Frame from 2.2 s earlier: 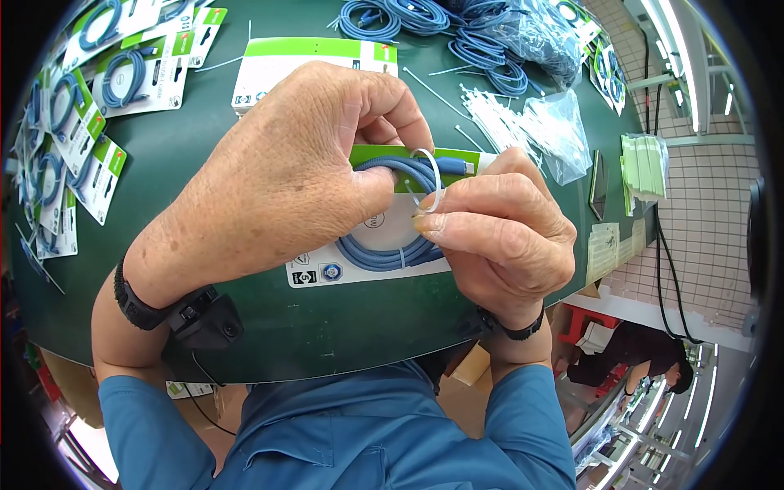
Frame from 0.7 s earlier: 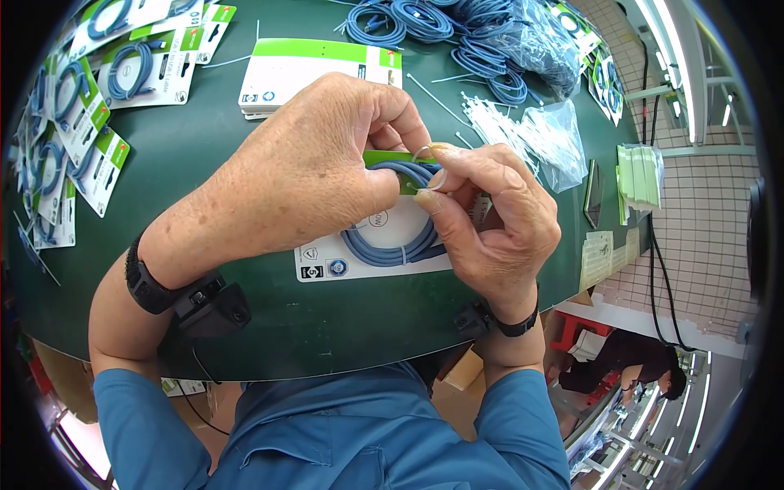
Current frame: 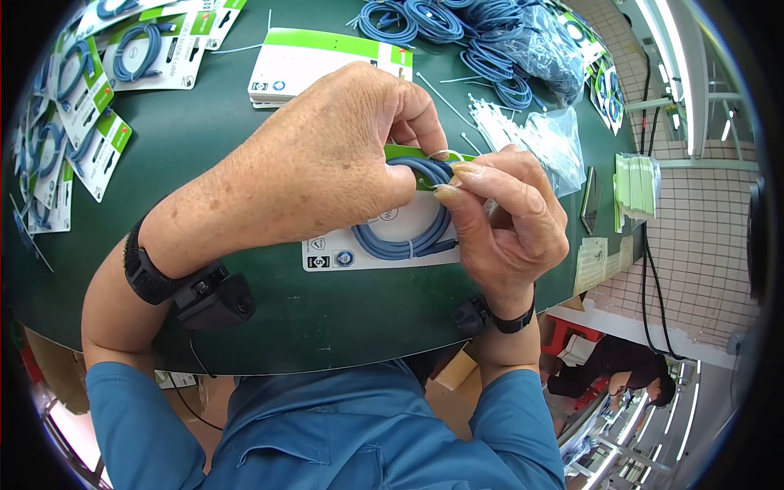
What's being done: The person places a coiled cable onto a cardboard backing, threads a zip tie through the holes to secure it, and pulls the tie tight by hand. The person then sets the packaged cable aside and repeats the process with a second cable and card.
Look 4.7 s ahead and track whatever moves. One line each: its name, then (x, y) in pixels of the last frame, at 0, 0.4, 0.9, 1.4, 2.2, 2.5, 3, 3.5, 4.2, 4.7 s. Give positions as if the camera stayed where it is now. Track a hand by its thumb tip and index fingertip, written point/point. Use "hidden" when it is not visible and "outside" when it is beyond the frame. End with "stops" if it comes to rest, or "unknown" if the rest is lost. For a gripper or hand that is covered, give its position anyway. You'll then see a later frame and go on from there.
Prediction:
green and white backing card: (402, 211) (400, 212) (400, 214) (400, 217) (417, 218) (431, 209) (408, 170) (479, 241) (452, 242) (438, 237)
coiled blue USB cable: (402, 209) (400, 210) (402, 213) (399, 214) (399, 213) (400, 205) (371, 172) (453, 230) (437, 232) (428, 213)
white zip tie: (452, 165) (451, 166) (447, 159) (432, 166) (416, 177) (408, 166) hidden hidden hidden hidden
left hand: (388, 173)/(413, 159) (388, 173)/(417, 163) (393, 175)/(419, 163) (399, 184)/(416, 169) (387, 172)/(418, 164) (385, 163)/(425, 149) (386, 134)/(395, 114) (478, 204)/(496, 186) (428, 208)/(465, 210) (417, 222)/(427, 206)
right hand: (436, 185)/(455, 169) (433, 187)/(454, 168) (434, 186)/(451, 167) (427, 192)/(435, 173) (520, 130)/(517, 111) (479, 140)/(466, 113) (412, 163)/(421, 142) (481, 246)/(494, 234) (454, 167)/(448, 170) (430, 158)/(423, 161)

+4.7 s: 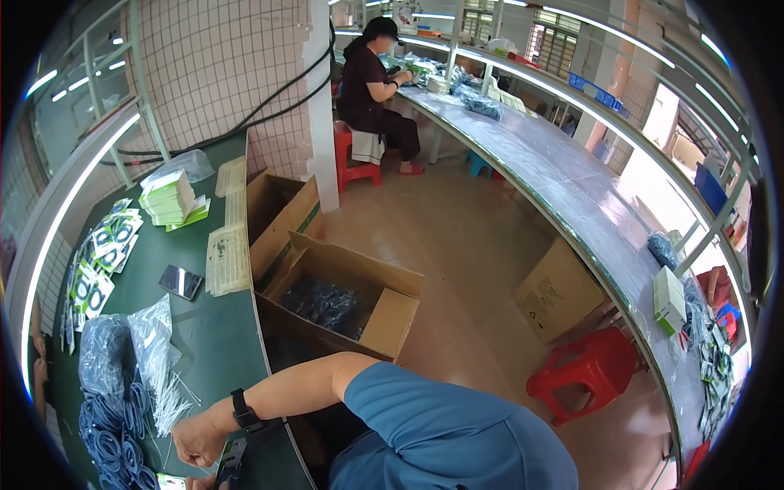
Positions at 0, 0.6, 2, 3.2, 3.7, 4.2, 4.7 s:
green and white backing card: (230, 465) (208, 465) (149, 471) (144, 482) (156, 471) (175, 468) (175, 478)
coiled blue USB cable: (218, 480) (214, 481) (159, 476) (160, 485) (170, 476) (188, 476) (185, 483)
left hand: (225, 484)/(216, 479) (207, 489)/(194, 485) outside/(159, 489) outside (164, 481)/(142, 479) (179, 472)/(161, 466) (172, 477)/(163, 473)
right hand: (201, 460)/(204, 464) (193, 452)/(195, 456) (141, 463)/(148, 470) (144, 473)/(148, 476) (160, 464)/(162, 468) (161, 462)/(162, 462) (160, 464)/(164, 473)

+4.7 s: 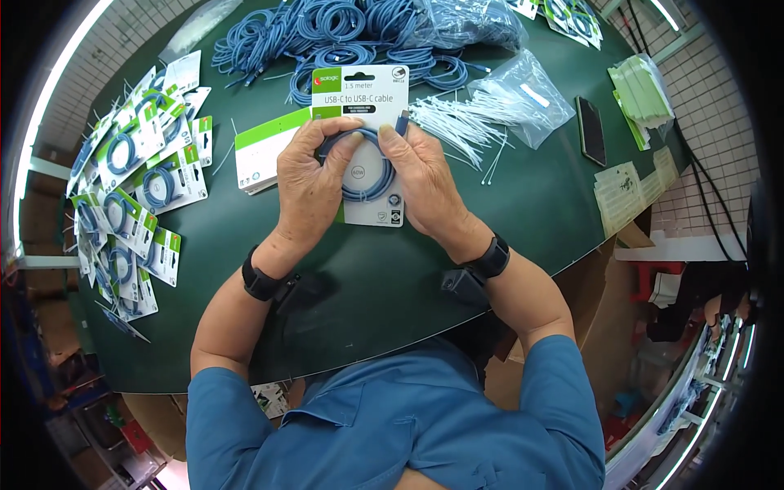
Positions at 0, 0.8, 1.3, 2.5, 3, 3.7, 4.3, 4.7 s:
green and white backing card: (360, 147) (367, 151) (402, 118) (387, 134) (386, 132) (402, 116) (382, 172) (342, 150)
coiled blue USB cable: (358, 164) (366, 174) (397, 134) (380, 161) (382, 165) (391, 140) (367, 177) (351, 158)
left hand: (359, 140)/(359, 124) (377, 153)/(372, 127) (372, 171)/(391, 145) (358, 143)/(360, 119) (372, 147)/(362, 124) (362, 141)/(343, 98) (346, 186)/(342, 151) (336, 136)/(295, 87)
right hand: (385, 128)/(359, 125) (382, 132)/(363, 129) (428, 95)/(403, 94) (394, 129)/(386, 119) (398, 139)/(391, 119) (418, 111)/(406, 97) (430, 104)/(450, 62) (369, 164)/(367, 141)

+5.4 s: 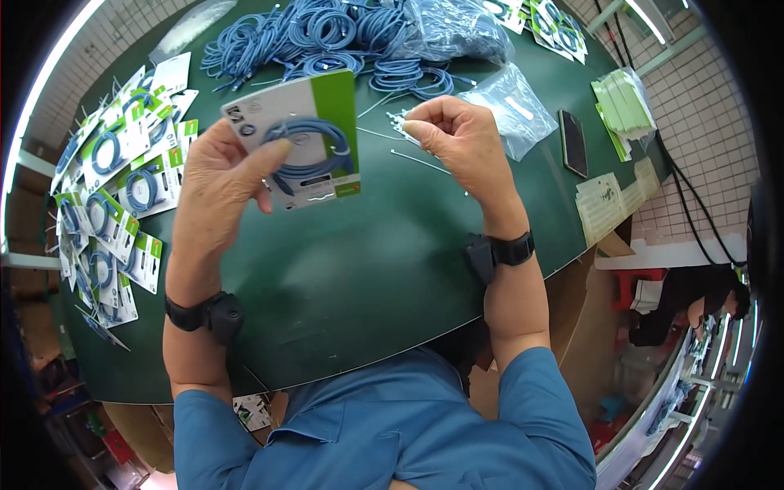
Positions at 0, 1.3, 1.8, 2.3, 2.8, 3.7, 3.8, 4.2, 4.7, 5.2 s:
green and white backing card: (300, 140) (288, 122) (296, 130) (291, 126) (303, 146) (337, 191) (331, 185) (344, 196) (350, 195) (343, 187)
coiled blue USB cable: (306, 149) hidden hidden hidden hidden (341, 198) (334, 188) (345, 197) (348, 199) (348, 189)
white zip tie: hidden (307, 59) (327, 64) (326, 66) (358, 86) (376, 201) (370, 189) hidden hidden hidden
white zip tie: (386, 135) (384, 132) (393, 196) (378, 194) (370, 195) (322, 108) (310, 100) (345, 194) (368, 194) (368, 233)
left hand: (283, 146)/(288, 130) (315, 157)/(288, 135) (321, 161)/(289, 156) (320, 163)/(291, 155) (340, 190)/(325, 178) (303, 147)/(317, 136) (296, 142)/(312, 130) (306, 148)/(325, 136) (347, 182)/(344, 140) (331, 172)/(330, 135)
right hand: (403, 134)/(400, 120) (383, 147)/(380, 130) (380, 205)/(390, 190) (367, 203)/(376, 190) (366, 194)/(361, 184) (387, 161)/(396, 128) (375, 167)/(375, 139) (358, 182)/(346, 177) (365, 178)/(368, 175) (351, 219)/(363, 222)

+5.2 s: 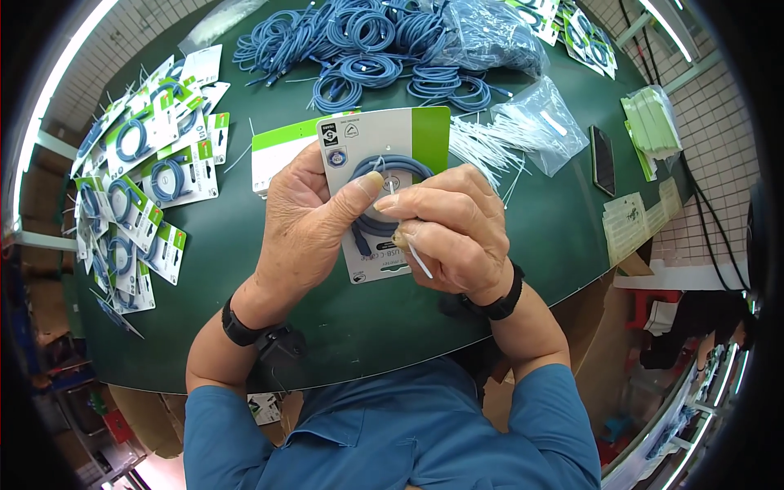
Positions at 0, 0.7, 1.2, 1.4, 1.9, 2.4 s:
green and white backing card: (385, 194) (395, 203) (397, 207) (398, 204) (394, 198) (397, 196)
coiled blue USB cable: (390, 196) (394, 202) (400, 208) (398, 205) (393, 201) (392, 201)
white zip tie: (409, 243) (413, 224) (424, 153) (422, 163) (405, 181) (409, 194)
left hand: (373, 177)/(373, 139) (382, 182)/(386, 154) (393, 185)/(396, 155) (392, 183)/(394, 152) stops
right hand: (391, 226)/(407, 231) (401, 214)/(421, 206) (418, 161)/(424, 148) (421, 173)/(420, 157) (412, 205)/(406, 200) (414, 184)/(411, 175)

